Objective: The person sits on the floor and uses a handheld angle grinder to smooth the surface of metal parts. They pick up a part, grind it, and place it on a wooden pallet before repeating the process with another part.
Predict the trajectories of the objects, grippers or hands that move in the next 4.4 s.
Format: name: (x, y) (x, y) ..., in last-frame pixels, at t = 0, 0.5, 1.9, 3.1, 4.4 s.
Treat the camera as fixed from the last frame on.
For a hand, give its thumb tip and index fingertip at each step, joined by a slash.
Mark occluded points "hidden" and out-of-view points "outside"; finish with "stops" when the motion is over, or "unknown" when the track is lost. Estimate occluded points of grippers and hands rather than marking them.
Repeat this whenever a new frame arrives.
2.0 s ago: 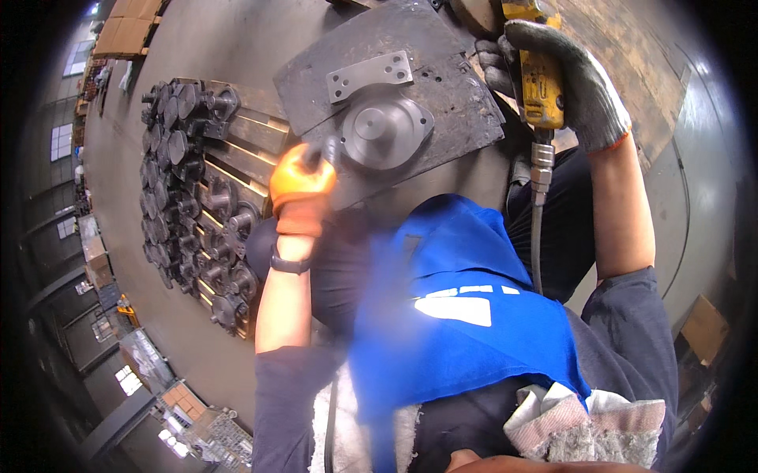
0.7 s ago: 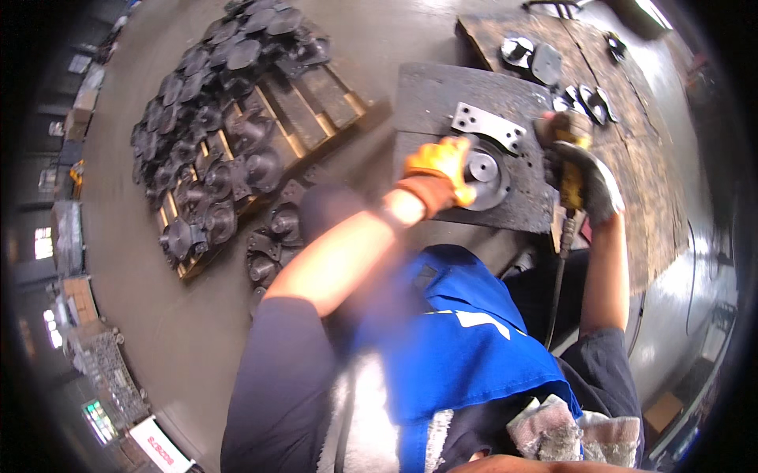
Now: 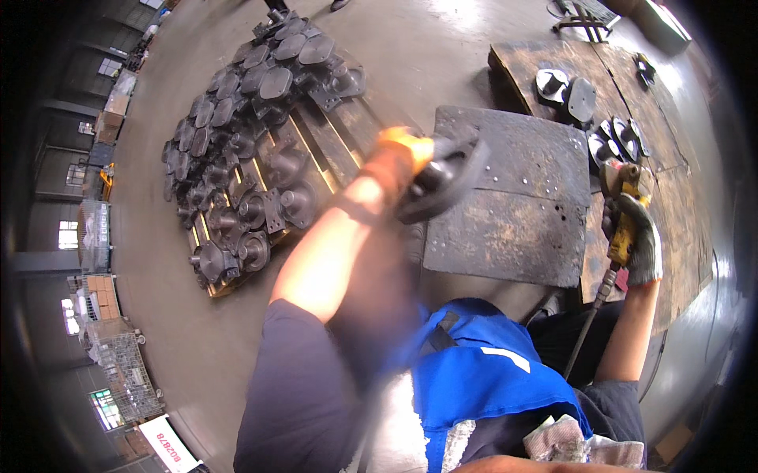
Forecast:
yellow angle grinder: (628, 210) (625, 206) (568, 229) (579, 229) (575, 205)
metal part with round flange and drilled plate: (443, 177) (372, 125) (369, 129) (362, 115) (352, 115)
left hand: (448, 154)/(429, 151) (368, 119)/(355, 117) (358, 178)/(338, 167) (352, 123)/(347, 105) (369, 397)/(363, 393)
right hand: (627, 200)/(618, 195) (625, 198)/(614, 200) (558, 229)/(556, 235) (569, 235)/(568, 228) (569, 191)/(560, 182)

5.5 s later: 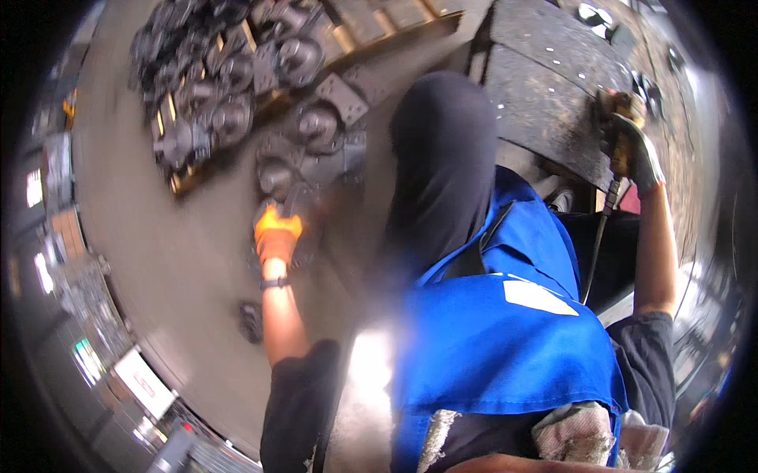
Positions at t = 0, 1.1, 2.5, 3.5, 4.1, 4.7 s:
yellow angle grinder: (624, 130) (683, 169) (633, 175) (618, 153) (623, 168) (590, 187)
metal part with round flange and drilled plate: (280, 231) (559, 92) stops
left hand: (293, 214)/(279, 212) (576, 150)/(569, 135) (631, 201)/(640, 188) (606, 192)/(614, 180) (617, 202)/(622, 197) (604, 194)/(582, 205)
right hand: (621, 120)/(611, 114) (691, 157)/(678, 141) (641, 180)/(623, 169) (606, 155)/(600, 147) (614, 167)/(603, 162) (582, 195)/(577, 181)

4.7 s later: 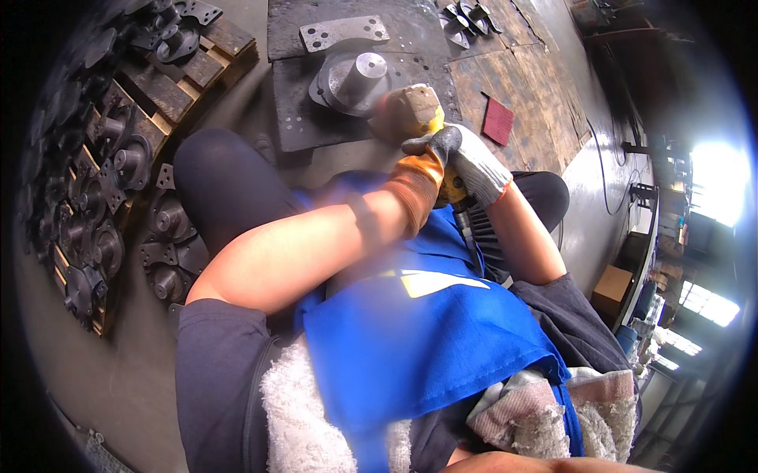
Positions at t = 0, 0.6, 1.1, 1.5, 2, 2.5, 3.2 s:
yellow angle grinder: (429, 140) (452, 127) (422, 115) (402, 124) (407, 118) (425, 113) (483, 145)
left hand: (448, 138)/(436, 159) (464, 151)/(448, 137) (409, 140)/(396, 126) (379, 145)/(383, 139) (402, 151)/(398, 140) (435, 146)/(426, 134) (360, 67)/(330, 40)
right hand: (417, 154)/(408, 143) (449, 130)/(431, 127) (437, 123)/(422, 113) (412, 133)/(397, 134) (409, 127)/(393, 125) (423, 119)/(408, 119) (498, 147)/(472, 131)

